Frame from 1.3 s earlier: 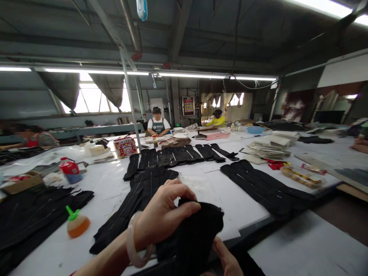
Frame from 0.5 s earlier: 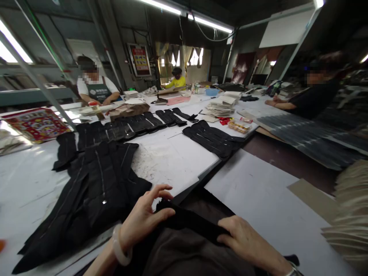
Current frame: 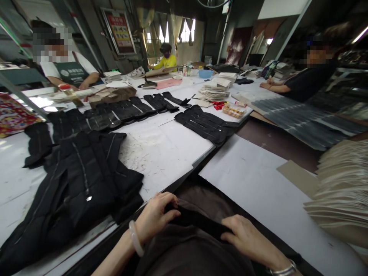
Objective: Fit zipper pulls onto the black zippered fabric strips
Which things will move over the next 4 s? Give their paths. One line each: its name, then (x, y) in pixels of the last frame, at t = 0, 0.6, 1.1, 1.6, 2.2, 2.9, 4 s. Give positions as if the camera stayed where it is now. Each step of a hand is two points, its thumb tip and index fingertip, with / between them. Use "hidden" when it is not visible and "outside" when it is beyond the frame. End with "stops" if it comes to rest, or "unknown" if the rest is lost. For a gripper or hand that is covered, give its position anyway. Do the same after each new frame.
black zippered fabric strip: (206, 224) (190, 226) (186, 216) (182, 218) (182, 216) (185, 217) (185, 217)
left hand: (177, 211)/(176, 210) (173, 212)/(175, 216) (170, 213)/(172, 200) (173, 210)/(175, 204) (180, 205)/(179, 207) (184, 211)/(181, 212) (169, 209)/(167, 213)
right hand: (224, 232)/(226, 240) (192, 225)/(189, 224) (184, 212)/(183, 223) (191, 209)/(193, 220) (188, 205)/(176, 203) (192, 207)/(189, 211) (178, 211)/(176, 214)

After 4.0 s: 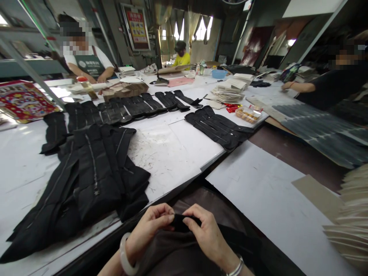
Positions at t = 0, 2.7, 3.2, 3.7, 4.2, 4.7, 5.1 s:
black zippered fabric strip: (193, 226) hidden (71, 164) stops
black zippered fabric strip: (207, 131) (207, 131) (207, 131) (199, 131) (190, 150) (144, 145) (167, 188)
black zippered fabric strip: (214, 126) (214, 126) (214, 126) (211, 130) (207, 146) (204, 150) (206, 147)
right hand: (185, 218)/(182, 220) (223, 182)/(222, 171) (233, 151)/(227, 146) (217, 146)/(214, 149) (206, 147)/(202, 144) (198, 145)/(198, 139) (221, 152)/(197, 146)

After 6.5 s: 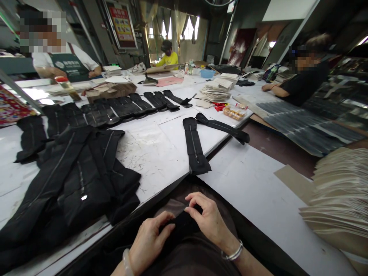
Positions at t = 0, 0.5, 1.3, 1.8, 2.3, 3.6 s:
black zippered fabric strip: (178, 225) (181, 225) (186, 222) (188, 222) (182, 217) (161, 207)
left hand: (175, 223)/(177, 223) (181, 212)/(185, 215) (185, 209)/(188, 208) (184, 209)/(186, 209) (181, 202)/(174, 205) (154, 199)/(149, 204)
right hand: (187, 207)/(191, 212) (187, 206)/(188, 210) (195, 202)/(190, 207) (189, 203)/(190, 204) (179, 198)/(181, 194) (172, 196)/(172, 202)

